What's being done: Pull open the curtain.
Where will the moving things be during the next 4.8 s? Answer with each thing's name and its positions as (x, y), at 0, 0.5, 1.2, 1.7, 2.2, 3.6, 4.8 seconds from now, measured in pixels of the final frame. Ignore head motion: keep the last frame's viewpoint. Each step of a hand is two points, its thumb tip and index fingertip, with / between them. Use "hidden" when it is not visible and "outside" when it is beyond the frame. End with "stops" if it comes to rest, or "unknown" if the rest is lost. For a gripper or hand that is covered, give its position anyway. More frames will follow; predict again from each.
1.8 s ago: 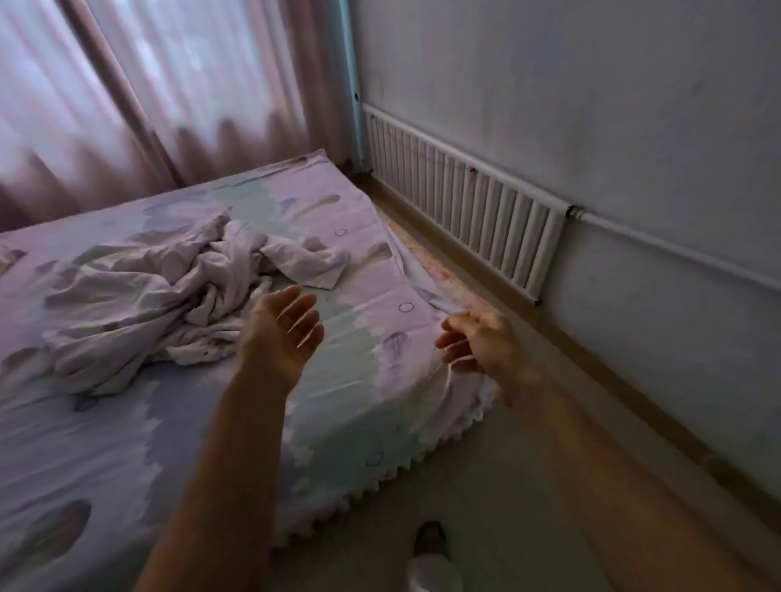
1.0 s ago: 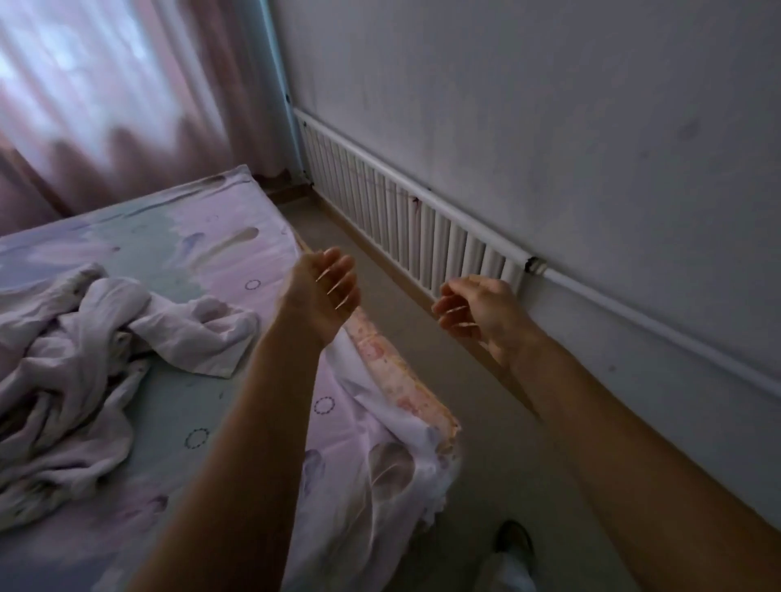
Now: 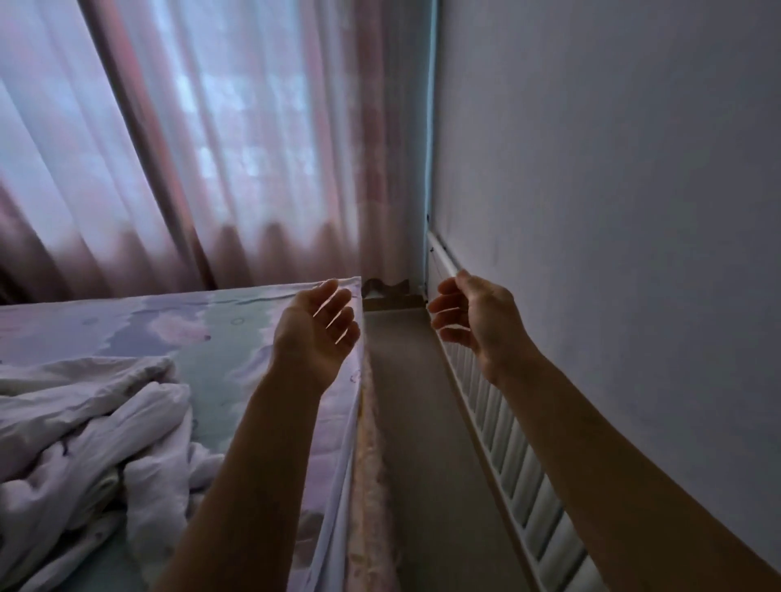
left hand: (335, 291)/(347, 285) (326, 170)/(338, 164) (332, 135)/(339, 131) (309, 133)/(313, 130) (300, 149)/(304, 146) (189, 148)/(186, 149) (108, 142)/(110, 142)
right hand: (464, 271)/(438, 288) (415, 165)/(400, 177) (391, 131)/(383, 138) (363, 131)/(356, 136) (349, 149)/(345, 152) (205, 150)/(198, 152) (132, 154)/(130, 155)

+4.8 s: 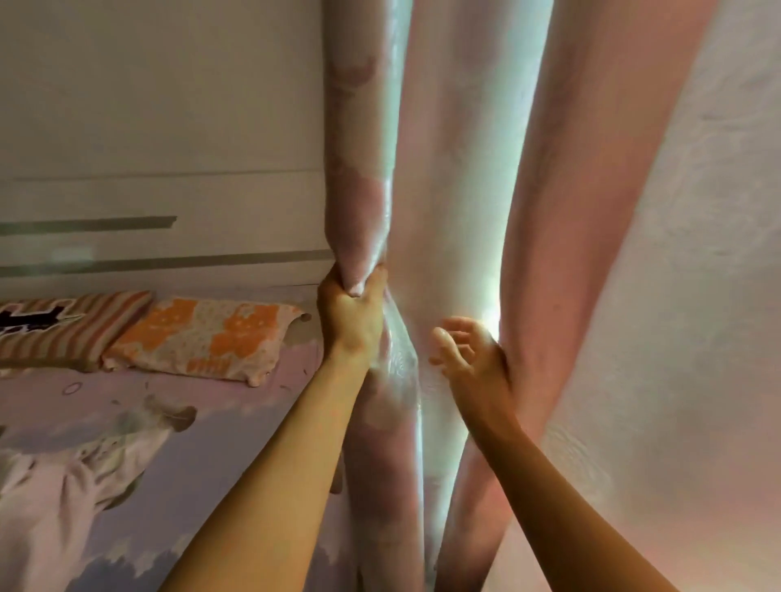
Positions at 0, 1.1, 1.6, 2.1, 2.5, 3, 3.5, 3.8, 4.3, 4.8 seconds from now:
pink rose-patterned curtain: (397, 269) hidden (433, 164) (425, 150) (419, 141) (409, 131) (407, 131) (405, 128) (401, 122) (401, 121)

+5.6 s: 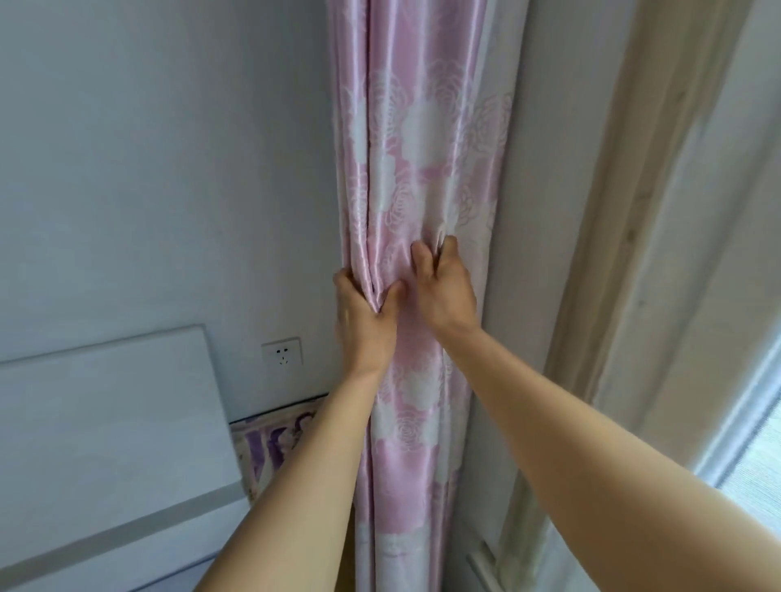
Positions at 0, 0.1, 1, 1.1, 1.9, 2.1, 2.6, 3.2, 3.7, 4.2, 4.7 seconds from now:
pink rose-patterned curtain: (412, 269) (420, 280) outside outside hidden hidden hidden hidden hidden hidden hidden
left hand: (401, 284)/(363, 268) (409, 304)/(347, 272) outside outside unknown
right hand: (420, 244)/(428, 260) (428, 282)/(437, 293) outside outside unknown

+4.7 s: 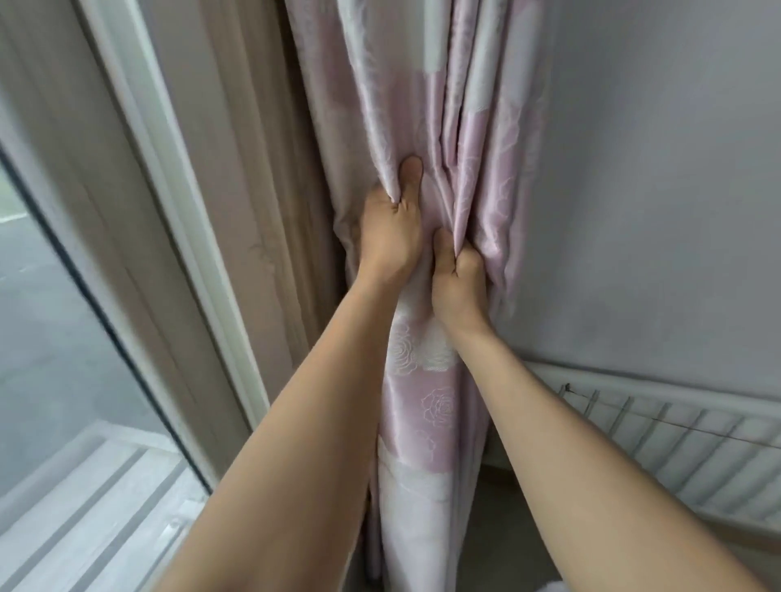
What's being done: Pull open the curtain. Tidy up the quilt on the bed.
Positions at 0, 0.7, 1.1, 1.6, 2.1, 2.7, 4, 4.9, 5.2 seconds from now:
pink rose-patterned curtain: (430, 262) (464, 193) (449, 230) (429, 264) (432, 319) (429, 383) hidden hidden hidden
left hand: (410, 163)/(423, 207) (438, 165)/(438, 198) (438, 194)/(432, 218) (424, 235)/(407, 247) (457, 333)/(391, 283) outside/(628, 512) unknown
right hand: (442, 227)/(432, 233) (447, 215)/(436, 222) (442, 242)/(436, 243) (438, 274)/(445, 280) (477, 366)/(507, 333) outside unknown

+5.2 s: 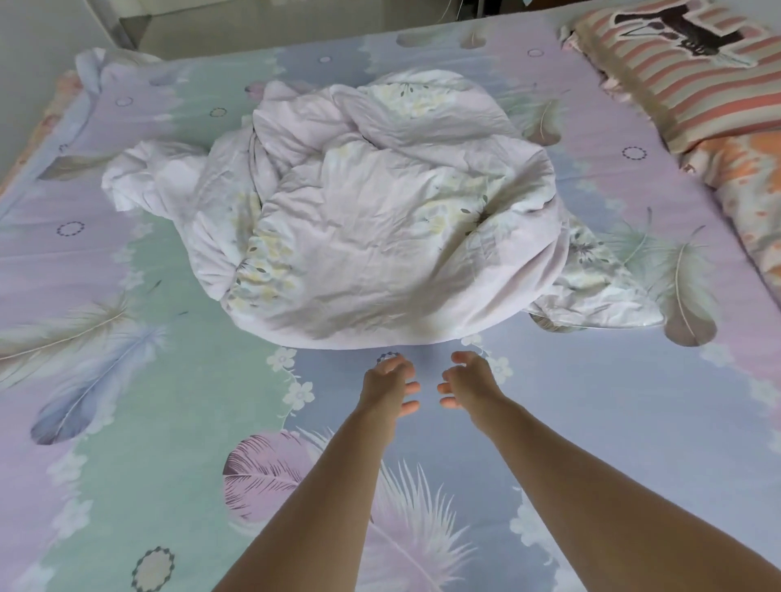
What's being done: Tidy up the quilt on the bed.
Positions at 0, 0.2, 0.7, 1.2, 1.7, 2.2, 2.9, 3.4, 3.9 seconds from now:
pale pink floral quilt: (378, 220) (378, 220) (380, 217) (354, 194) (266, 230) (213, 230) (190, 263) (141, 291) (63, 386)
left hand: (410, 368)/(415, 361) (398, 362)/(402, 358) (397, 301)/(432, 317) (302, 247)/(337, 231) (12, 389)/(49, 358) (87, 329)/(63, 278) unknown
right hand: (455, 375)/(451, 355) (465, 349)/(457, 343) (424, 326)/(423, 324) (420, 313)/(407, 303) (278, 294)/(290, 298) unknown

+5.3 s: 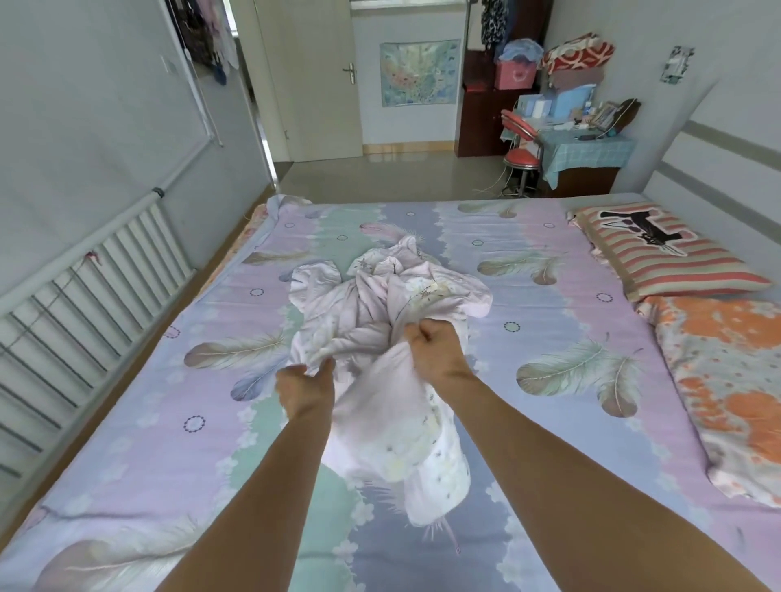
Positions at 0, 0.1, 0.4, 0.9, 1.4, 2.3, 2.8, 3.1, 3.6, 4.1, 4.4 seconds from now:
pale pink floral quilt: (384, 354) (396, 356) (415, 352) (417, 349) (418, 346) (468, 367) (563, 387) (582, 392) (591, 378) (716, 374) (780, 386)
left hand: (332, 360)/(309, 379) (372, 322)/(386, 356) (423, 368)/(432, 369) unknown
right hand: (407, 324)/(423, 345) (399, 338)/(417, 357) (427, 394)/(426, 402) unknown

